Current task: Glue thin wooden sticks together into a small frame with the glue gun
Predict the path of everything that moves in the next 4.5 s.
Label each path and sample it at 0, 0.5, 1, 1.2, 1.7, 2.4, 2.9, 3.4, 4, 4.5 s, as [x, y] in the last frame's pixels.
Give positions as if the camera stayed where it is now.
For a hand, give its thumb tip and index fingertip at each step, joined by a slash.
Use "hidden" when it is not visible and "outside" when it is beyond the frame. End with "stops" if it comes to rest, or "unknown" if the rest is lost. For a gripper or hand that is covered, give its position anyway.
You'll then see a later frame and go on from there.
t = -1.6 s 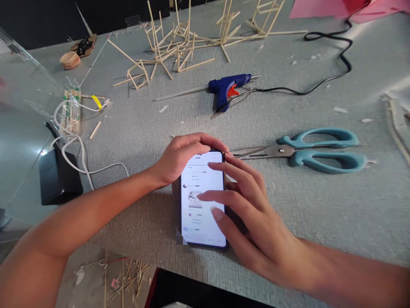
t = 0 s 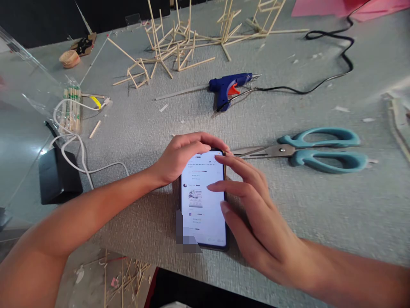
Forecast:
left hand: [213, 149]/[224, 152] [213, 149]/[225, 153] [213, 150]/[226, 153] [213, 150]/[226, 153] [212, 149]/[226, 154] [212, 149]/[226, 153] [213, 150]/[225, 153] [212, 150]/[224, 153] [213, 150]/[225, 152] [204, 145]/[213, 149]
right hand: [228, 205]/[211, 191] [232, 202]/[213, 189] [231, 202]/[212, 189] [231, 202]/[212, 189] [228, 201]/[208, 189] [216, 206]/[209, 190] [230, 200]/[209, 190] [222, 201]/[210, 189] [216, 203]/[209, 188] [206, 209]/[206, 179]

